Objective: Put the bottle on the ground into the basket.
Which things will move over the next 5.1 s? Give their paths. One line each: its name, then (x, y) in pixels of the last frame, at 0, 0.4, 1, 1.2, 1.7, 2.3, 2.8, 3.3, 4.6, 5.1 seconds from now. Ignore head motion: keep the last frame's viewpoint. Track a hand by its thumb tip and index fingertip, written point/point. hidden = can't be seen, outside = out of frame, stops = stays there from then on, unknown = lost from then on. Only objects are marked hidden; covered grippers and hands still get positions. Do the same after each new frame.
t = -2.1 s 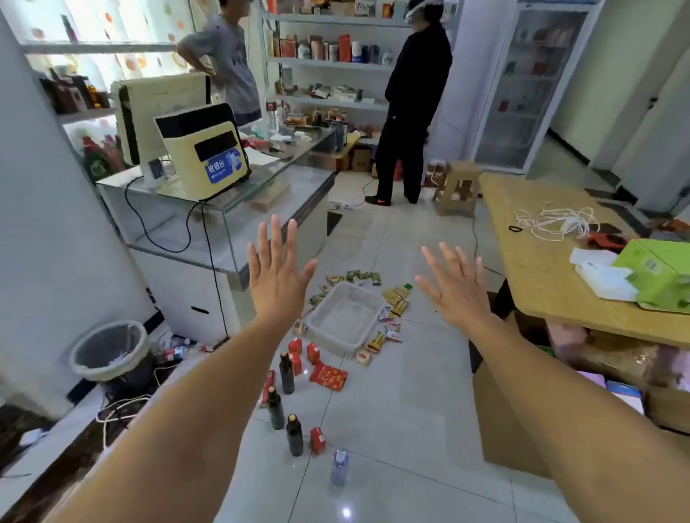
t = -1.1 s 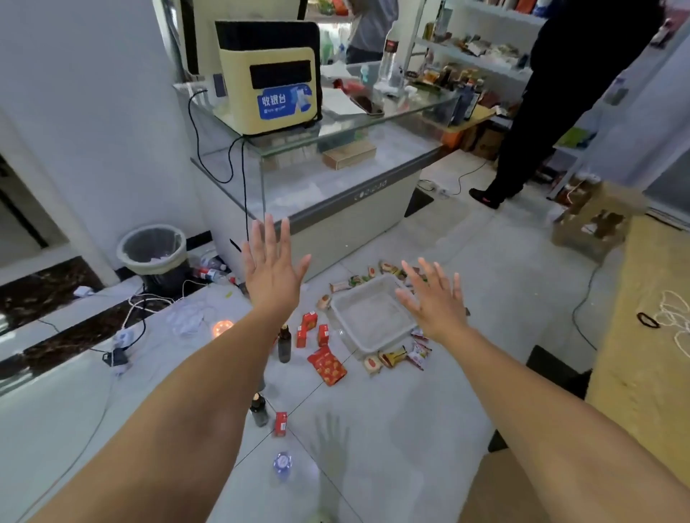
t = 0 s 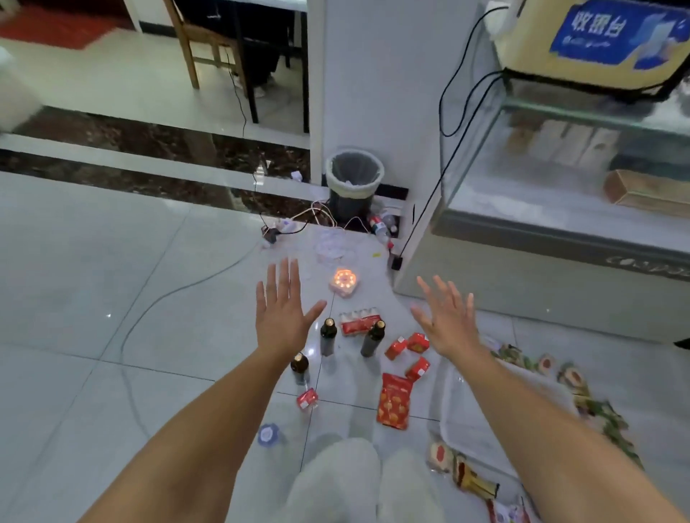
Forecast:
dark green glass bottle: (373, 339) (373, 339) (372, 338) (373, 336) (376, 335) (462, 354) (513, 429) (475, 431) (470, 434) (470, 434)
dark green glass bottle: (328, 338) (328, 338) (327, 335) (327, 333) (329, 331) (394, 316) (461, 351) (467, 353) (476, 416) (467, 413)
left hand: (323, 298)/(290, 259) (324, 323)/(311, 289) (330, 340)/(330, 322) (329, 338)/(330, 323) (336, 335)/(333, 323) (397, 316)/(395, 311) (477, 360)/(479, 353) (502, 369)/(501, 360) (467, 407)/(472, 394) (366, 359)/(356, 339)
right hand: (413, 304)/(420, 277) (383, 332)/(396, 307) (370, 343)/(378, 324) (366, 344)/(376, 325) (364, 339)/(376, 328) (457, 353)/(470, 350) (521, 426)/(522, 430) (486, 431)/(484, 437) (505, 411)/(524, 414) (389, 348)/(397, 326)

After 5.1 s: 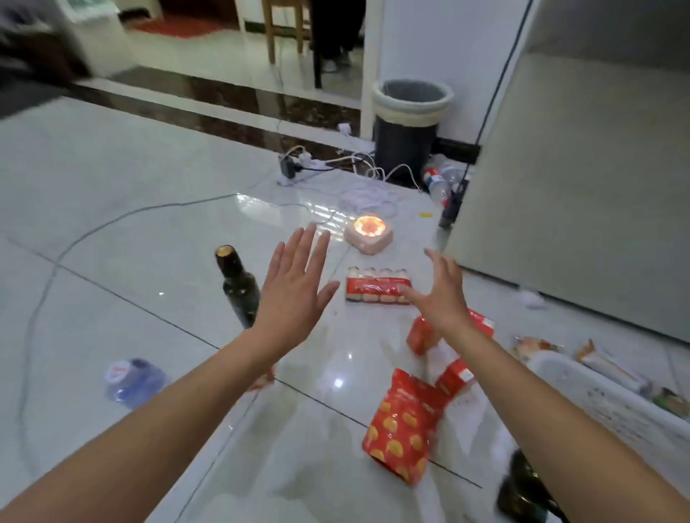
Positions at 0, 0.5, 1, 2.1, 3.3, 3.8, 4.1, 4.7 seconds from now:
dark green glass bottle: (241, 291) (241, 291) (242, 300) (375, 288) (655, 516) (610, 463) (576, 459) (576, 459)
small red carton: (262, 378) (262, 378) (255, 364) (248, 353) (567, 408) (567, 413) (552, 406) (552, 406)
left hand: (339, 276)/(324, 229) (220, 329)/(183, 287) (253, 379)/(235, 345) (253, 360)/(235, 345) (602, 431)/(578, 404) (578, 406)/(581, 394) (551, 348)/(560, 314) (208, 305)/(186, 276)
right hand: (398, 287)/(423, 254) (243, 291)/(264, 238) (214, 304)/(227, 256) (379, 272)/(396, 278) outside outside (625, 378)/(643, 358) (251, 310)/(255, 272)

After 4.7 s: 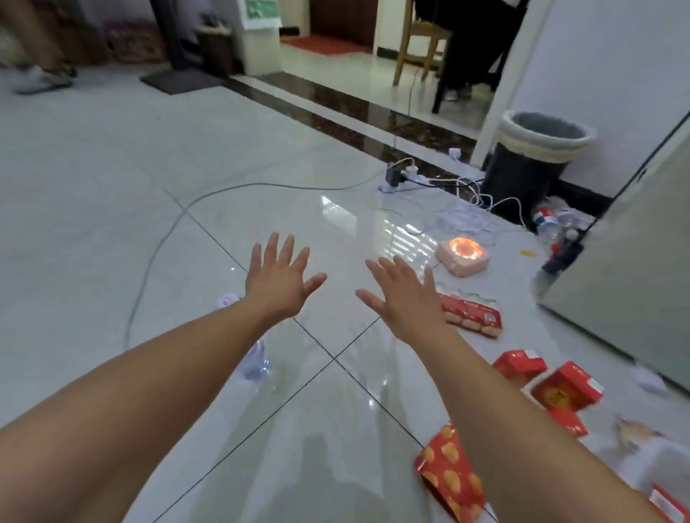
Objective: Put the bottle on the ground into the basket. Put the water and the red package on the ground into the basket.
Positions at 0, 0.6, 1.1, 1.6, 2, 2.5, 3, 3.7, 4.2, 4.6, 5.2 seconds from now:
clear water bottle: (250, 350) (245, 348) (338, 331) (558, 325) outside outside outside outside stops
red snack pouch with yellow pattern: (451, 474) (451, 474) (451, 474) (451, 474) (467, 463) (626, 338) outside stops
small red carton: (519, 368) (519, 368) (519, 368) (519, 368) (519, 368) (519, 368) (519, 368) (519, 368) (519, 368) (513, 368) (642, 396)
small red carton: (567, 422) (567, 422) (567, 422) (567, 422) (567, 422) (567, 422) (567, 422) (567, 422) (567, 422) (539, 438) outside
left hand: (322, 272)/(307, 242) (249, 322)/(240, 278) (354, 312)/(341, 264) (463, 367)/(429, 351) (480, 498)/(455, 457) (615, 369)/(581, 333) outside (507, 387)/(523, 332) (516, 397)/(543, 375) (519, 396)/(511, 386) (621, 417)/(661, 419)
right hand: (361, 287)/(369, 255) (277, 356)/(271, 292) (336, 347)/(345, 292) (547, 321)/(577, 307) outside outside outside (544, 401)/(575, 362) (542, 449)/(533, 394) (552, 439)/(541, 407) outside

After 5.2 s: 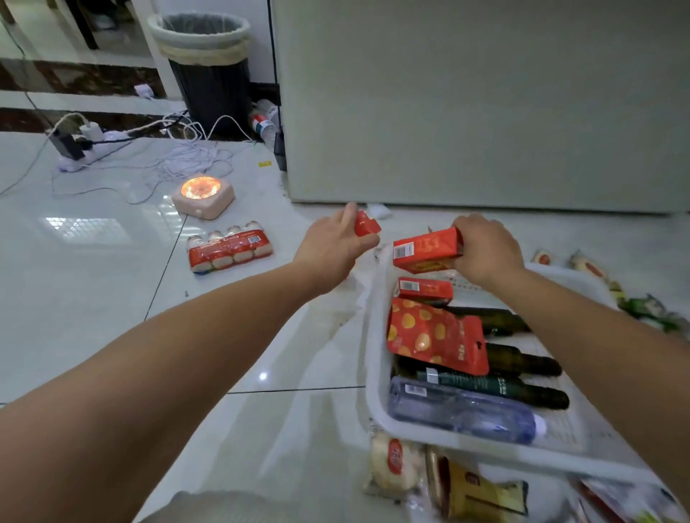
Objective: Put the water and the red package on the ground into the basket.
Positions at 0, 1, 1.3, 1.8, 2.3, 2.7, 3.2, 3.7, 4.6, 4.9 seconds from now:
small red carton: (364, 225) (432, 353) stops
small red carton: (428, 250) (564, 421) stops
small red carton: (332, 254) (332, 254) (332, 254) (332, 254) (332, 254) (327, 258) (325, 260) (330, 265) (497, 250) (566, 307)
red-wrapped pack of yogurt drinks: (229, 248) (229, 248) (229, 248) (229, 248) (229, 248) (239, 245) (238, 277) (247, 289) (343, 239) (448, 273)
left hand: (351, 251)/(371, 234) (421, 244)/(428, 203) (277, 225)/(261, 182) (222, 264)/(197, 221) (223, 244)/(203, 207) (216, 251)/(210, 231) (215, 292)/(206, 261) (224, 313)/(215, 273) (331, 245)/(317, 216) (434, 275)/(431, 241)
right hand: (443, 257)/(453, 242) (492, 269)/(495, 235) (347, 228)/(345, 196) (305, 222)/(308, 188) (302, 251)/(314, 217) (327, 263)/(319, 230) (330, 263)/(318, 243) (340, 265)/(322, 253) (523, 257)/(519, 236) (589, 312)/(586, 292)

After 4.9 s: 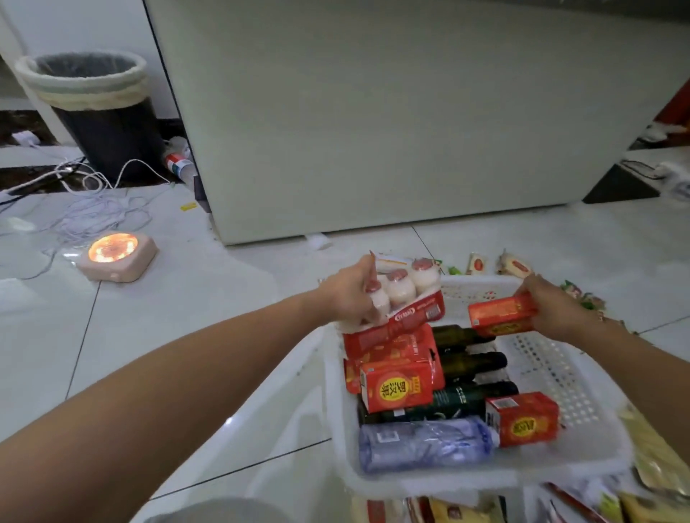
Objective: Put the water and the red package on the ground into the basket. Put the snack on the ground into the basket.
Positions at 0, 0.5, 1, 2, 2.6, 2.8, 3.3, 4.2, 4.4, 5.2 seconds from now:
small red carton: (502, 315) (456, 310) stops
red-wrapped pack of yogurt drinks: (394, 306) (390, 327) stops
left hand: (380, 316)/(371, 282) (401, 302)/(393, 274) (445, 265)/(444, 220) unknown
right hand: (522, 318)/(516, 300) (505, 334)/(502, 288) (564, 303)/(579, 282) unknown

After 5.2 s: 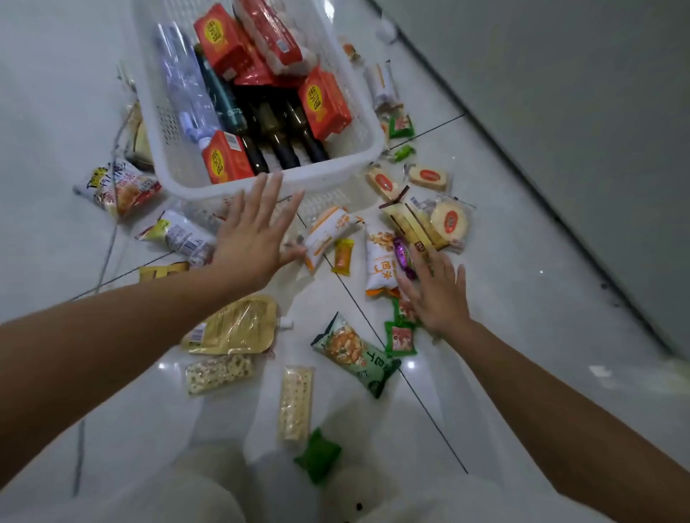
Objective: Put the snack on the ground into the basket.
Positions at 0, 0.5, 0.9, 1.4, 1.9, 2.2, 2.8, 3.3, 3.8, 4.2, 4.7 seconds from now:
white and orange snack packet: (327, 234) (324, 229) (331, 237) (305, 112) (245, 161) (245, 161) (245, 161) (245, 161) (245, 161) (245, 161) hidden
white and orange snack packet: (381, 260) (366, 265) (375, 263) (422, 150) (194, 145) stops
small biscuit packet with red label: (383, 182) (383, 182) (383, 182) (383, 182) (383, 182) (383, 182) (380, 178) (368, 228) (353, 196) (295, 170) (196, 127)
yellow and brown snack packet: (412, 223) (412, 223) (412, 223) (412, 223) (412, 223) (412, 223) (400, 232) (419, 256) (430, 214) (363, 133) (294, 134)
left hand: (309, 246)/(299, 190) (330, 257)/(297, 232) (323, 256)/(303, 236) (289, 121)/(260, 116) (295, 231)/(290, 163) (358, 246)/(380, 187) (367, 205)/(404, 171) (356, 225)/(367, 209) (347, 204)/(341, 197) (212, 103)/(186, 66) (303, 171)/(277, 99)
right hand: (401, 273)/(413, 242) (364, 279)/(373, 239) (366, 285)/(392, 263) (405, 174)/(424, 168) (404, 197)/(425, 180) (424, 242)/(454, 222) (411, 262)/(423, 216) (427, 277)/(442, 255) (424, 232)/(446, 223) (349, 142)/(378, 131) (419, 147)/(462, 136)

